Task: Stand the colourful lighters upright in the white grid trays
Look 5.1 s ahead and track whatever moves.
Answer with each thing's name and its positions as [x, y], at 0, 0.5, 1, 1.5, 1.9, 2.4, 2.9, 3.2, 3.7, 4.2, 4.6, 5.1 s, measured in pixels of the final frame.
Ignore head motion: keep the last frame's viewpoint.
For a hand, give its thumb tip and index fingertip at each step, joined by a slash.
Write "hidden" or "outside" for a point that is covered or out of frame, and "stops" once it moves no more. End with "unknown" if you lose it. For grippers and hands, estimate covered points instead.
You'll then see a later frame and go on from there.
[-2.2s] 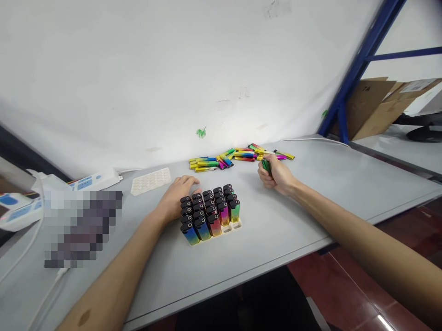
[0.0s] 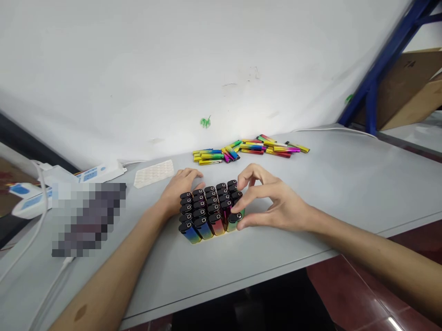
magenta and gold lighter: [289, 149] [286, 148] [284, 147] [269, 155] [277, 162] [277, 162] [268, 165] [262, 178] [247, 211] [244, 214] stops
left hand: [203, 183]/[203, 178] [203, 183]/[202, 178] [203, 183]/[203, 178] [203, 183]/[203, 179] [203, 183]/[203, 178] [203, 183]/[203, 178] [203, 183]/[203, 178] [203, 183]/[203, 179] [203, 184]/[203, 179] [203, 183]/[203, 178] [202, 183]/[202, 178] [191, 163]/[196, 164]
right hand: [238, 228]/[235, 216] [279, 151]/[278, 142] [284, 150]/[286, 149] [268, 148]/[267, 160] [271, 149]/[282, 169] [271, 147]/[281, 169] [267, 147]/[260, 165] [263, 166]/[268, 172] [252, 211]/[259, 202] [248, 225]/[254, 211] [250, 229]/[252, 213] [246, 203]/[249, 199]

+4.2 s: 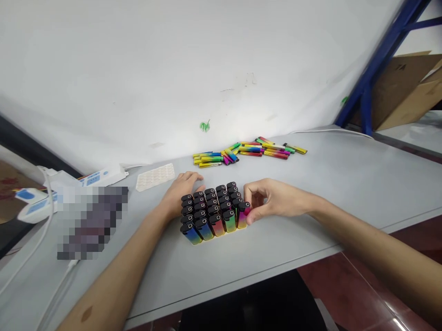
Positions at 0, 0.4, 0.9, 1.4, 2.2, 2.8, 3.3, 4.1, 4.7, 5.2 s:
white grid tray filled with lighters: [213, 215] [213, 215] [213, 215] [216, 209] [215, 212] [159, 222] [149, 207] [157, 168] [155, 171] [155, 171]
white grid tray: [155, 177] [155, 177] [155, 177] [155, 177] [155, 177] [152, 180] [196, 190] [234, 186] stops
green and gold lighter: [229, 221] [229, 221] [229, 221] [230, 217] [230, 214] hidden hidden hidden [164, 171] [164, 171]
magenta and gold lighter: [243, 215] [242, 217] [243, 217] [243, 213] [242, 211] [185, 216] [171, 194] [172, 163] [172, 168] [172, 168]
red and gold lighter: [276, 154] [276, 154] [276, 154] [276, 154] [276, 154] [276, 154] [276, 154] [271, 151] [272, 155] [267, 159]
left hand: [203, 186]/[203, 181] [203, 185]/[203, 181] [192, 166]/[196, 167] [254, 226]/[229, 195] [248, 220]/[232, 198] [183, 224]/[175, 200] [172, 198]/[163, 180] [184, 164]/[177, 147] [235, 196]/[235, 182] [234, 198]/[227, 181]
right hand: [247, 226]/[253, 212] [250, 229]/[251, 214] [245, 205]/[248, 200] [242, 195]/[246, 197] [242, 192]/[248, 196] [182, 187]/[174, 177] [208, 200]/[217, 199] [273, 157]/[275, 153] [275, 160]/[280, 155] [261, 154]/[267, 153]

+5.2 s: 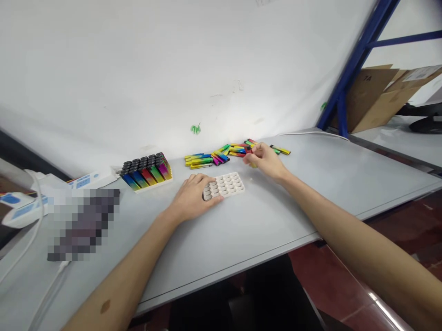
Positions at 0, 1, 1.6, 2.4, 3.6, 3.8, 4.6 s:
white grid tray: [224, 187] [230, 191] [230, 190] [242, 197] [240, 199] [235, 198] [243, 204]
red and gold lighter: [252, 160] [246, 163] [246, 165] [227, 177] [216, 185] [213, 185] [218, 190]
magenta and gold lighter: hidden [264, 153] [264, 153] [264, 153] [264, 153] [263, 154] [239, 169]
left hand: [222, 196]/[216, 181] [228, 203]/[223, 186] [226, 207]/[216, 178] [237, 215]/[224, 191] [222, 191]/[218, 194] [218, 191]/[213, 193] [226, 196]/[220, 199]
right hand: [247, 155]/[253, 154] [243, 155]/[254, 169] [242, 156]/[255, 170] [226, 171]/[230, 173] [266, 157]/[272, 151] [266, 159]/[274, 153] [237, 154]/[245, 174]

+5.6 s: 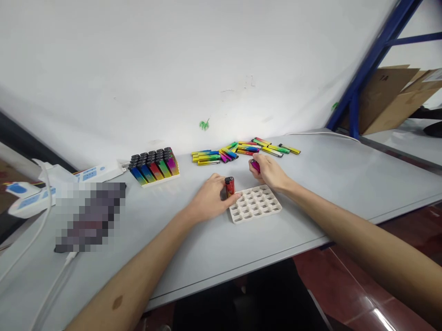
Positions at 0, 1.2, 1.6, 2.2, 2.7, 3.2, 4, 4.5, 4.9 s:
white grid tray: [255, 204] [252, 204] [250, 203] [233, 201] [240, 205] [246, 207] stops
red and gold lighter: [230, 188] [227, 190] [225, 189] [210, 186] [215, 189] [221, 191] stops
magenta and gold lighter: [255, 165] [237, 181] [235, 185] [231, 187] stops
silver and gold lighter: [273, 152] [273, 152] [273, 152] [278, 149] [257, 162] [253, 166] [243, 172] [238, 182] [240, 183]
left hand: [241, 194]/[234, 196] [241, 196]/[230, 195] [239, 193]/[228, 195] [228, 192]/[221, 189] [235, 194]/[226, 194] [239, 197]/[236, 193] [239, 196]/[232, 195] [240, 197]/[226, 196] [240, 195]/[226, 196]
right hand: [251, 155]/[261, 174] [239, 179]/[239, 178] [241, 171]/[240, 175] [281, 146]/[285, 148] [255, 147]/[259, 169] [249, 153]/[254, 175] [242, 162]/[243, 170] [239, 178]/[240, 175] [242, 181]/[245, 176]

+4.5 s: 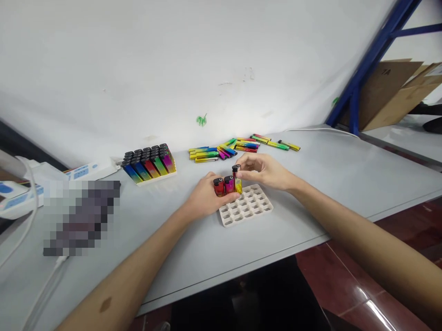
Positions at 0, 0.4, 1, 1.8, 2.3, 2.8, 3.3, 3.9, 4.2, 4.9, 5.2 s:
white grid tray: [246, 205] [246, 205] [245, 205] [235, 202] [231, 200] [237, 204] [247, 209] [248, 210] [247, 209] stops
red and gold lighter: [219, 188] [220, 188] [220, 189] [211, 185] [206, 184] [212, 187] [220, 193] [220, 194] [218, 191] stops
green and gold lighter: [279, 145] [279, 145] [279, 145] [277, 144] [277, 144] [282, 142] [282, 145] [272, 151] [271, 155] [262, 161] [257, 173]
left hand: [239, 195]/[224, 194] [239, 193]/[225, 194] [239, 194]/[226, 194] [233, 189]/[218, 189] [230, 188]/[216, 186] [235, 191]/[223, 188] [241, 196]/[232, 192] [243, 196]/[231, 195] [240, 194]/[229, 193] [238, 193]/[228, 190] [238, 194]/[228, 189]
right hand: [238, 176]/[239, 172] [241, 178]/[244, 174] [243, 181]/[244, 175] [276, 149]/[277, 144] [281, 150]/[287, 146] [278, 136]/[280, 138] [281, 125]/[281, 149] [268, 134]/[273, 156] [261, 141]/[271, 160] [255, 142]/[247, 165] [249, 162]/[246, 168]

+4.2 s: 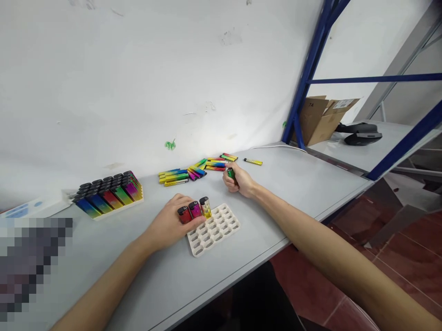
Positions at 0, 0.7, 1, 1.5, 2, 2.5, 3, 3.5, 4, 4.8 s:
red and gold lighter: [184, 215] [186, 213] [186, 214] [185, 213] [186, 213] [186, 214] [187, 214] [187, 215] [186, 215] [185, 205]
green and gold lighter: [232, 176] [223, 182] [217, 194] [213, 200] stops
left hand: [206, 216]/[197, 216] [205, 215]/[197, 212] [204, 215]/[197, 211] [204, 216]/[195, 213] [204, 216]/[196, 212] [204, 216]/[196, 211] [205, 216]/[195, 210] [205, 217]/[196, 213] [199, 219]/[190, 216] [193, 212]/[190, 213]
right hand: [224, 163]/[233, 179] [218, 165]/[213, 186] [210, 185]/[210, 190] [209, 189]/[211, 191] [209, 188]/[215, 194] [205, 188]/[208, 194] [205, 181]/[208, 192] [211, 183]/[215, 187] [257, 165]/[262, 163] [241, 152]/[244, 159]

